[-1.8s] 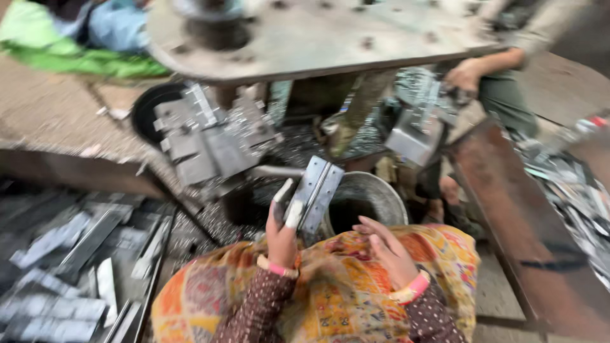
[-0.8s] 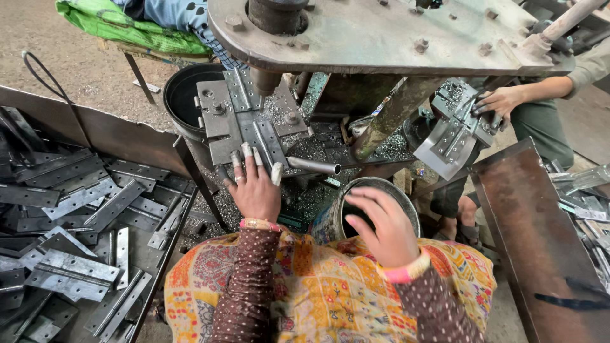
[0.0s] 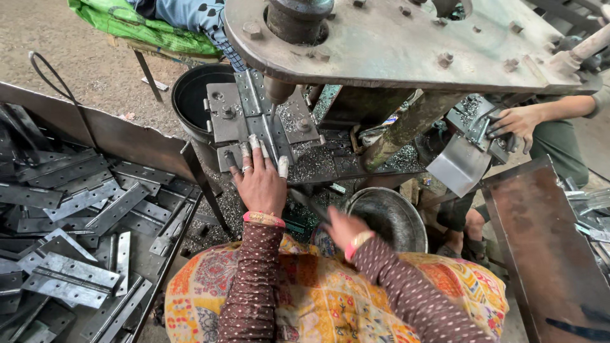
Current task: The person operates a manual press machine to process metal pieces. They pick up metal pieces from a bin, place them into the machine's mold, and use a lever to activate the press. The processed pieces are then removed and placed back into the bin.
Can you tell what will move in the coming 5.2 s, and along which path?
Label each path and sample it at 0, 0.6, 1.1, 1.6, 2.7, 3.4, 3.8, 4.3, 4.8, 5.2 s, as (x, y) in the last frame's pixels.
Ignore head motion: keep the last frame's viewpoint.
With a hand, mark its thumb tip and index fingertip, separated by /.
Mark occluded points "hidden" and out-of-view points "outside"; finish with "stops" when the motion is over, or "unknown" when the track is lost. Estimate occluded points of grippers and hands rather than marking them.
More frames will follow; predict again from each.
metal press lever handle: (311, 204) (308, 203) (312, 199) (306, 208) (309, 203) (302, 202) (313, 190) (311, 190) (315, 192) (308, 189)
steel hinge with holes: (269, 138) (271, 139) (267, 130) (266, 125) (263, 101) (265, 100) (282, 156) (273, 140) (256, 146) (267, 134)
left hand: (279, 167)/(263, 158) (269, 170)/(263, 157) (273, 162)/(268, 158) (273, 166)/(268, 161) (256, 135)/(255, 136) (257, 133)/(255, 137) (280, 190)/(277, 174) (265, 140)/(256, 142) (271, 166)/(254, 155) (274, 163)/(263, 154)
right hand: (323, 223)/(331, 216) (311, 220)/(325, 216) (317, 217)/(329, 210) (314, 226)/(325, 219) (321, 222)/(329, 213) (312, 220)/(323, 214) (316, 177)/(331, 166) (322, 172)/(336, 164) (320, 173)/(333, 167) (311, 183)/(327, 174)

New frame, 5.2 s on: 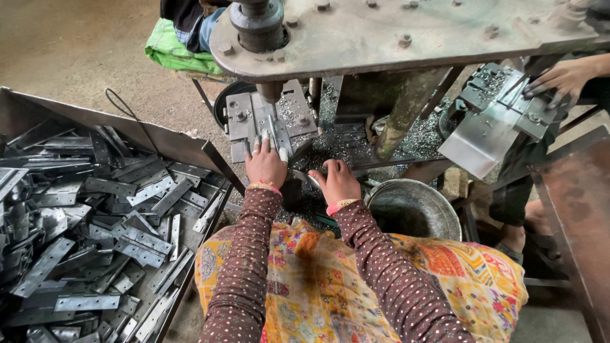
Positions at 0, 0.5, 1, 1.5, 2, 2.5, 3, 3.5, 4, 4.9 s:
metal press lever handle: (310, 179) (315, 193) (316, 196) (315, 197) (315, 188) (317, 195) (317, 193) (326, 193) (317, 200) (306, 200)
steel hinge with holes: (272, 133) (271, 131) (271, 125) (268, 116) (269, 111) (260, 112) stops
steel hinge with holes: hidden hidden hidden hidden hidden hidden hidden hidden (174, 207) (262, 156)
left hand: (282, 159)/(273, 152) (273, 158)/(272, 156) (274, 156)/(272, 153) (275, 145)/(273, 144) (268, 139)/(269, 139) (227, 164)/(222, 157) (170, 206)/(168, 198) (184, 214)/(170, 203) (178, 212)/(165, 209) (271, 178)/(246, 154)
right hand: (311, 174)/(329, 165) (323, 211)/(334, 204) (323, 207)/(334, 205) (324, 212)/(335, 210) (323, 203)/(332, 199) (324, 208)/(336, 202) (327, 209)/(342, 204) (335, 208)/(351, 203) (323, 216)/(340, 211) (313, 218)/(326, 211)

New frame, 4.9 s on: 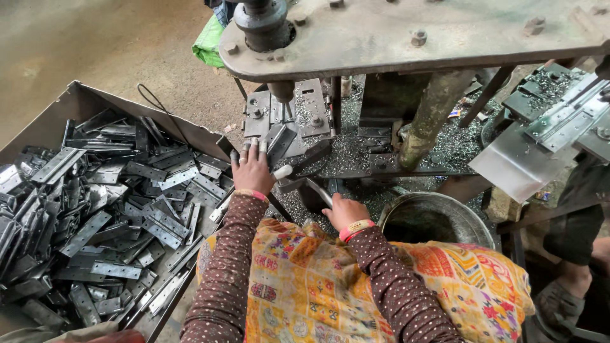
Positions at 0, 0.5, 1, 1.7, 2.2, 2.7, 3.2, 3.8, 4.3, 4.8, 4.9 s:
metal press lever handle: (319, 192) (320, 194) (323, 192) (330, 185) (330, 186) (329, 194) (331, 196) (317, 180) (313, 185) stops
steel hinge with holes: (276, 146) (286, 138) (289, 134) (290, 123) (291, 121) (291, 117) (286, 105) (293, 148) (277, 149) (240, 147) (236, 141)
left hand: (283, 167)/(262, 143) (285, 153)/(282, 150) (287, 149)/(286, 147) (292, 147)/(290, 144) (291, 149)/(290, 146) (290, 145)/(290, 144) (285, 135)/(286, 133) (287, 166)/(284, 157) (278, 152)/(280, 139) (243, 158)/(251, 139) (237, 149)/(246, 130)
right hand: (325, 211)/(339, 206) (325, 213)/(340, 206) (327, 209)/(342, 204) (335, 203)/(348, 198) (335, 203)/(346, 199) (336, 215)/(348, 210) (336, 213)/(347, 211) (329, 188)/(339, 177) (321, 191)/(330, 179) stops

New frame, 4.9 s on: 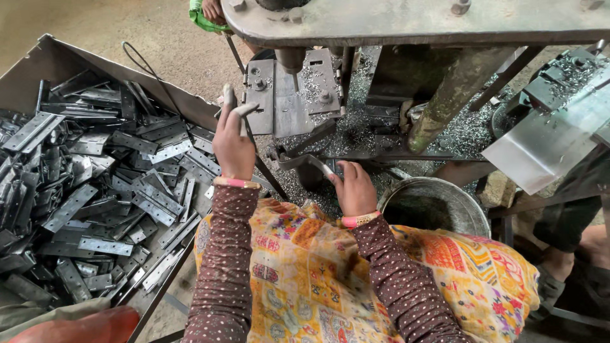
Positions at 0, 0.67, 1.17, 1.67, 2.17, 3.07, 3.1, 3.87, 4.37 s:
metal press lever handle: (321, 168) (322, 168) (323, 169) (322, 169) (322, 168) (335, 178) (335, 179) (333, 170) (336, 179)
steel hinge with holes: (240, 119) (261, 116) (261, 114) (264, 116) (287, 123) (291, 101) (291, 101) (291, 94) (290, 85)
left hand: (241, 128)/(252, 107) (267, 132)/(248, 100) (234, 129)/(247, 117) (251, 118)/(247, 105) (293, 151)/(279, 128) (295, 123)/(289, 120) stops
right hand: (331, 176)/(341, 164) (330, 175)/(340, 165) (331, 177)/(340, 166) (330, 177)/(340, 167) (329, 177)/(339, 167) (339, 195)/(353, 189) (339, 197)/(353, 191) (338, 189)/(351, 186) (341, 194)/(354, 193)

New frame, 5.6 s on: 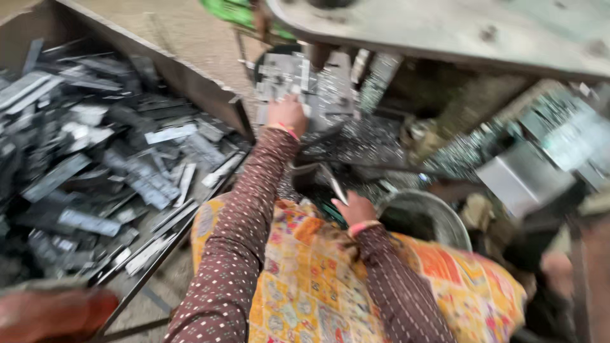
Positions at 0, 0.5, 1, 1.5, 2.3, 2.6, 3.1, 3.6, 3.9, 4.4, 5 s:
steel hinge with holes: (304, 78) (288, 79) (288, 79) hidden hidden hidden hidden hidden hidden hidden hidden
steel hinge with holes: (152, 183) (120, 190) (114, 198) (227, 124) (303, 98) (307, 94) (306, 90) (306, 87) (304, 84) (304, 68) (318, 132)
left hand: (300, 114)/(298, 114) (148, 189)/(126, 193) (134, 205)/(110, 207) (228, 125)/(218, 110) (303, 131)/(301, 127) (305, 129)/(302, 129) (305, 118)/(301, 118) (305, 116)/(302, 118) (302, 118)/(300, 119) (300, 98)/(298, 99) (308, 154)/(307, 140)
right hand: (335, 199)/(348, 202) (329, 194)/(343, 193) (332, 195)/(345, 192) (334, 199)/(350, 197) (333, 190)/(349, 185) (337, 204)/(349, 203) (337, 199)/(350, 197) (337, 191)/(349, 188) (335, 206)/(347, 207) (336, 196)/(348, 197) (343, 189)/(353, 192)

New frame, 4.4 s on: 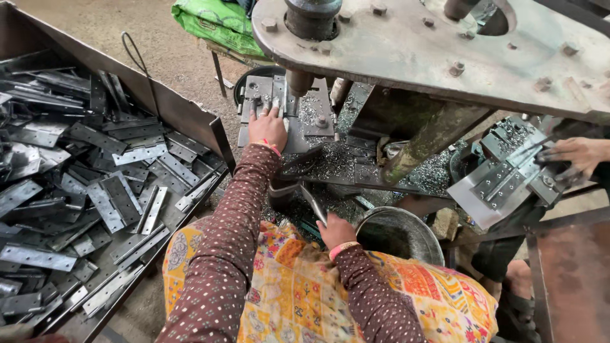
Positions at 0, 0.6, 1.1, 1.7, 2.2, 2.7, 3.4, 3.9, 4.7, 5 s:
steel hinge with holes: (284, 97) (295, 157) (268, 141) (285, 133) (285, 130) (285, 127) (285, 115) (279, 106) stops
left hand: (280, 124)/(278, 124) (289, 178)/(288, 164) (288, 146)/(285, 136) (290, 153)/(282, 151) (283, 153)/(280, 151) (284, 158)/(280, 152) (283, 145)/(281, 146) (279, 141)/(274, 135) (126, 222)/(102, 223) (132, 226)/(116, 219)

